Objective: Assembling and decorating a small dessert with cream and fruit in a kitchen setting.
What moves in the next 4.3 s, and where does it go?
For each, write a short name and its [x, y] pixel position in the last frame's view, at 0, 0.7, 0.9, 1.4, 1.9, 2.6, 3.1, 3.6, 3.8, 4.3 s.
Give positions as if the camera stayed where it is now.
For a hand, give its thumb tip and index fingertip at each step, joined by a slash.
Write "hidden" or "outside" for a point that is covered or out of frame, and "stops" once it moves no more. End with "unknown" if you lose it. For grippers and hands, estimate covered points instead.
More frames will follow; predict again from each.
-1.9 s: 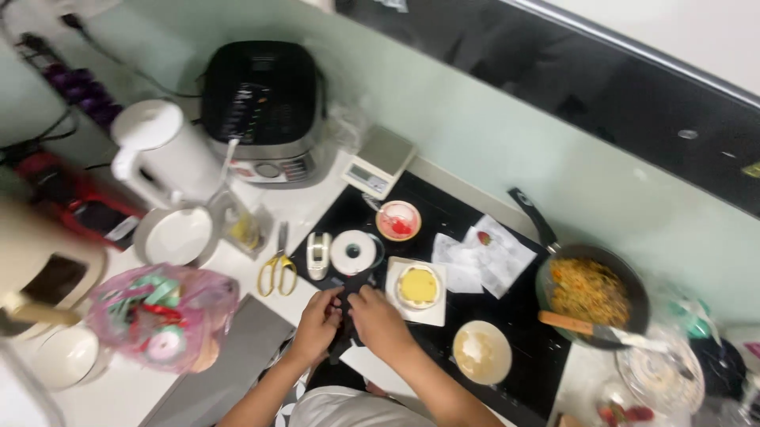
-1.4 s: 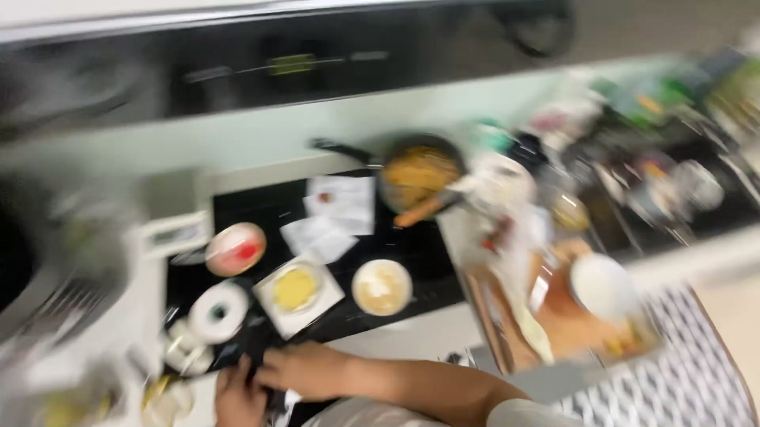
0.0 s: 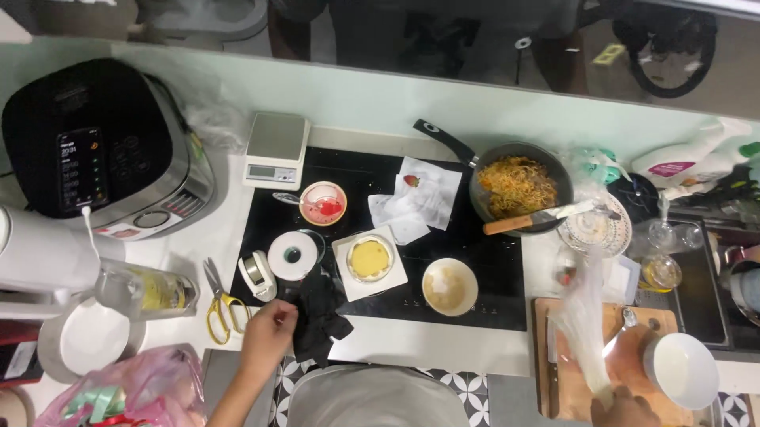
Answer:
metal ring mold: [369, 259] [369, 259] [369, 259] [365, 260] [366, 254] [364, 253] [366, 251] [330, 230] [237, 212] [248, 211]
crumpled black cloth: [316, 318] [298, 323] [314, 311] [303, 313] stops
nearly empty clear piping bag: [584, 326] [594, 314] stops
left hand: [293, 313]/[292, 311] [294, 324]/[295, 313] [298, 323]/[299, 299] [334, 279]/[338, 257] [342, 257]/[346, 256] [343, 249]/[347, 257] [343, 250]/[341, 253] [302, 236]/[298, 241] [218, 225]/[220, 234] [230, 271]/[233, 275]
right hand: [592, 396]/[613, 386] [315, 337]/[310, 329] [335, 326]/[331, 309] [357, 291]/[370, 232] [386, 246]/[386, 251] [385, 242]/[385, 250] [378, 277]/[387, 255] [374, 281]/[386, 250] [374, 282]/[387, 244] [375, 282]/[390, 242]

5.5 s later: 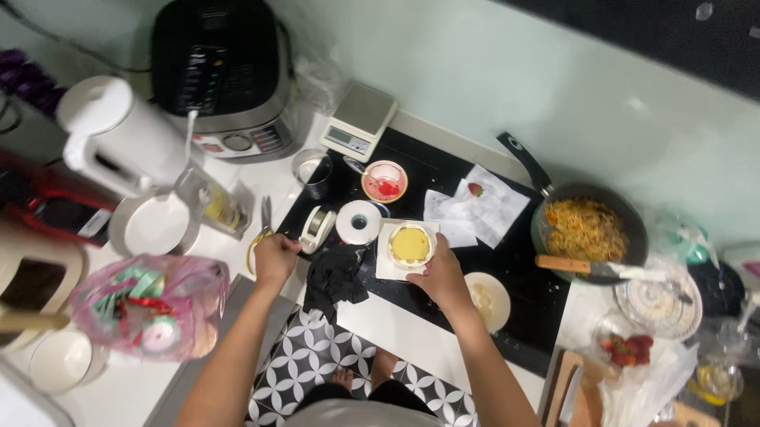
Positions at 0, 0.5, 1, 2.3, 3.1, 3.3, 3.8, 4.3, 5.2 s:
small yellow cake on a white square board: [408, 247] [409, 239] [411, 239] [424, 250] [424, 250] [424, 250] [428, 243] [432, 241] [440, 241]
nearly empty clear piping bag: [641, 389] [641, 389] [641, 389] [641, 389] [458, 261] [365, 174] [392, 173] [393, 200] [398, 202]
left hand: [298, 244]/[292, 248] [377, 275]/[373, 268] [392, 271]/[401, 264] [367, 254]/[370, 245] [471, 332]/[482, 320] [395, 207]/[400, 240] [416, 184]/[407, 221] [431, 219]/[420, 230] [422, 203]/[421, 224]
right hand: [408, 278]/[432, 237] [411, 266]/[441, 227] [407, 263]/[439, 225] [438, 311]/[458, 289] [439, 358]/[456, 344] [416, 318]/[434, 305] [404, 267]/[442, 253] [404, 265]/[442, 245] [401, 270]/[451, 246]

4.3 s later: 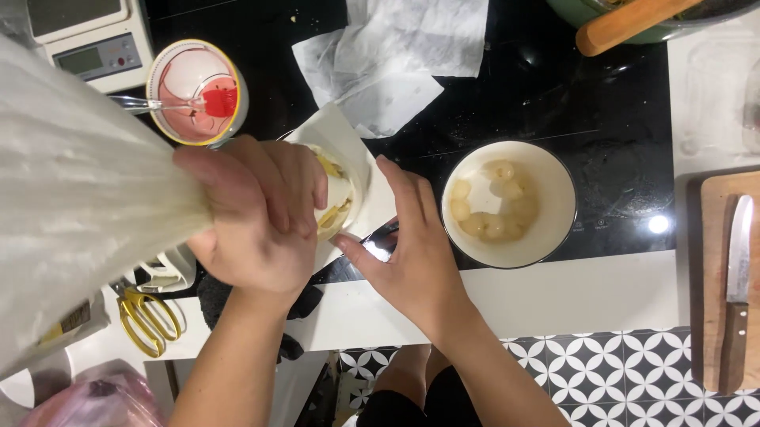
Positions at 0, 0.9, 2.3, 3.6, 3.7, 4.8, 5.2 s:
small yellow cake on a white square board: [327, 190] [331, 186] [339, 190] [338, 186] [345, 190] [354, 209] [335, 200]
nearly empty clear piping bag: [101, 196] [117, 197] [208, 162] [120, 262] [148, 249] [205, 244] hidden
left hand: [217, 177]/[260, 199] [164, 150]/[256, 183] [169, 145]/[249, 167] [311, 202]/[295, 173] [329, 197]/[314, 168] [309, 215]/[291, 212] [324, 322]/[322, 306]
right hand: [340, 242]/[385, 158] [334, 260]/[390, 158] [384, 218]/[368, 147] [378, 215]/[394, 131] [356, 253]/[400, 148] [360, 254]/[370, 163] [409, 358]/[438, 259]

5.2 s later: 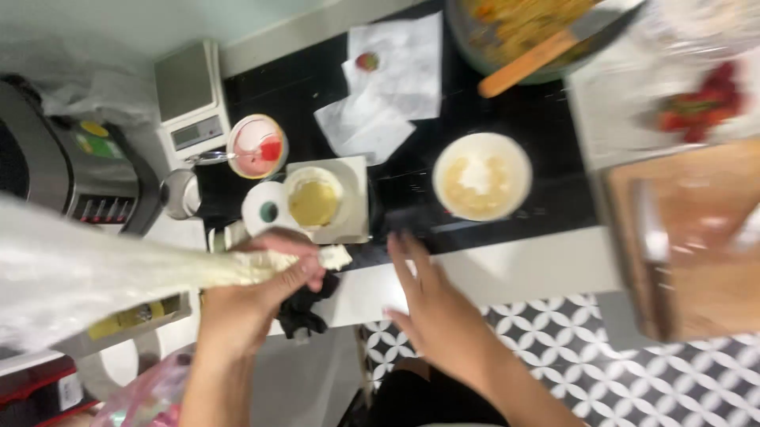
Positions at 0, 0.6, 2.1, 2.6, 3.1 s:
nearly empty clear piping bag: [119, 267] outside hidden hidden hidden
left hand: [316, 272]/[314, 262] outside unknown
right hand: [385, 315]/[395, 241] outside unknown

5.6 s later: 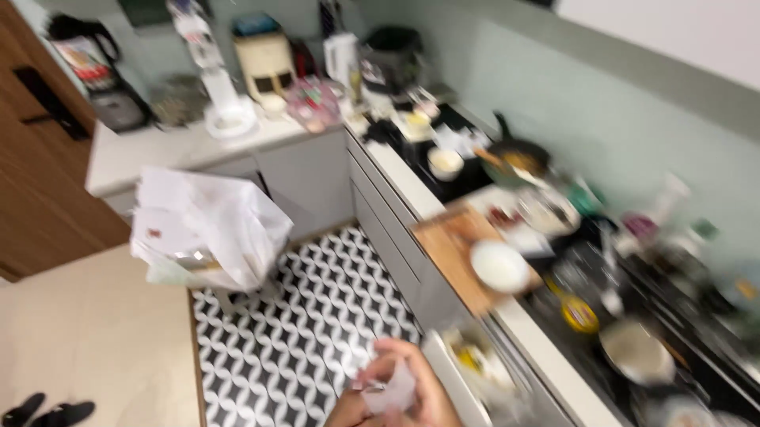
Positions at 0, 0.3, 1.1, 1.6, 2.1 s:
full piping bag of white cream: [389, 389] [362, 267] [389, 85] [397, 76] [403, 69]
right hand: [375, 405]/[378, 344] [378, 222]/[369, 244] [400, 50]/[386, 67] [423, 46]/[402, 57] [414, 65]/[416, 66]

